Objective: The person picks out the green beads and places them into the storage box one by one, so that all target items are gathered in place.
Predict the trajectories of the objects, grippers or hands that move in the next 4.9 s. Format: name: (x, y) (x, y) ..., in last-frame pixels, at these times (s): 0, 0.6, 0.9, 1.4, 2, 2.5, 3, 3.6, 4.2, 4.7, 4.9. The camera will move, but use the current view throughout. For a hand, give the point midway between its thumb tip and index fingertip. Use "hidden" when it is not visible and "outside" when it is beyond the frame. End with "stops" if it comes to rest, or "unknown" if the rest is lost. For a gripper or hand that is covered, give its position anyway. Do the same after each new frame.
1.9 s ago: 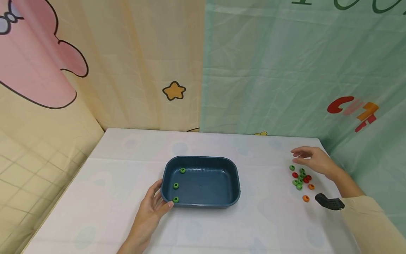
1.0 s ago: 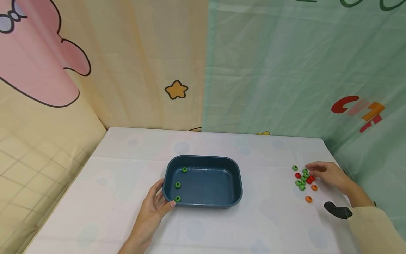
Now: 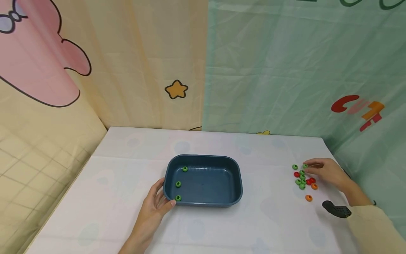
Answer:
green bead: (305, 167) (292, 162) (286, 161) (275, 159) (260, 158) (248, 156) (231, 155) (210, 157) (202, 157) (202, 169) (202, 169)
right hand: (304, 169) (291, 164) (285, 162) (273, 162) (259, 161) (247, 159) (230, 157) (208, 159) (200, 159) (202, 159) (205, 159)

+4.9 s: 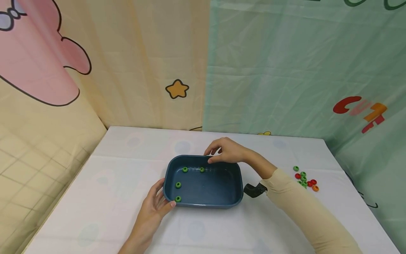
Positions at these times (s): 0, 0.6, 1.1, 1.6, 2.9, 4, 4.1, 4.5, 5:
green bead: (303, 188) (303, 188) (303, 188) (303, 188) (303, 188) (303, 188) (303, 187) (305, 185) (295, 178)
right hand: (205, 160) (217, 160) (228, 159) (248, 161) (295, 179) (302, 190) (302, 190) (305, 187) (294, 180)

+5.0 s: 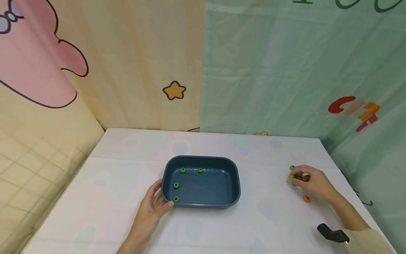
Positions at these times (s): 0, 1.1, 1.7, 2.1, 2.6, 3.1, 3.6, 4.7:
green bead: (291, 177) (264, 164) (250, 161) (238, 158) (224, 155) (210, 156) (195, 156) (188, 169)
right hand: (290, 179) (263, 166) (248, 163) (237, 161) (222, 158) (208, 158) (194, 158) (209, 157)

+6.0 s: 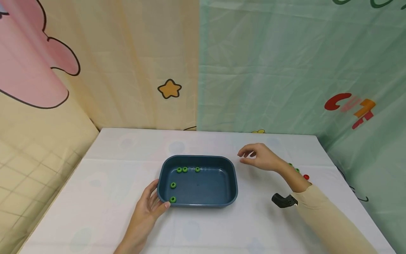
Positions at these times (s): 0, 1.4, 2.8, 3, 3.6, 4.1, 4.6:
green bead: (292, 180) (292, 180) (293, 175) (290, 172) (276, 169) (269, 166) (258, 163)
right hand: (238, 159) (289, 176) (291, 179) (288, 175) (274, 170) (267, 168) (256, 165)

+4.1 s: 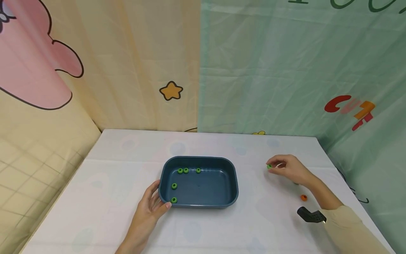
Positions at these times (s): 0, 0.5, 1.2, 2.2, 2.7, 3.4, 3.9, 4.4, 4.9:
green bead: (269, 167) (259, 164) (239, 158) (213, 154) (197, 155) (194, 173) stops
right hand: (267, 169) (256, 166) (237, 160) (211, 158) (194, 159) (190, 160) (200, 159) (213, 158) (226, 159)

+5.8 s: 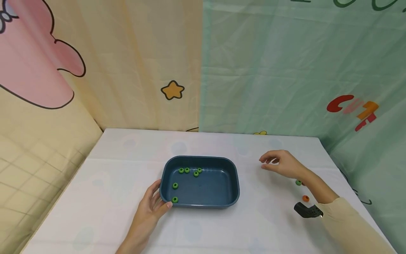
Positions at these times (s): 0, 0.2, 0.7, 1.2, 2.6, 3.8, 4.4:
green bead: (298, 183) (298, 183) (298, 183) (298, 183) (299, 179) (281, 164) (270, 161)
right hand: (261, 165) (268, 167) (290, 172) (301, 175) (299, 181) (281, 167) (269, 163)

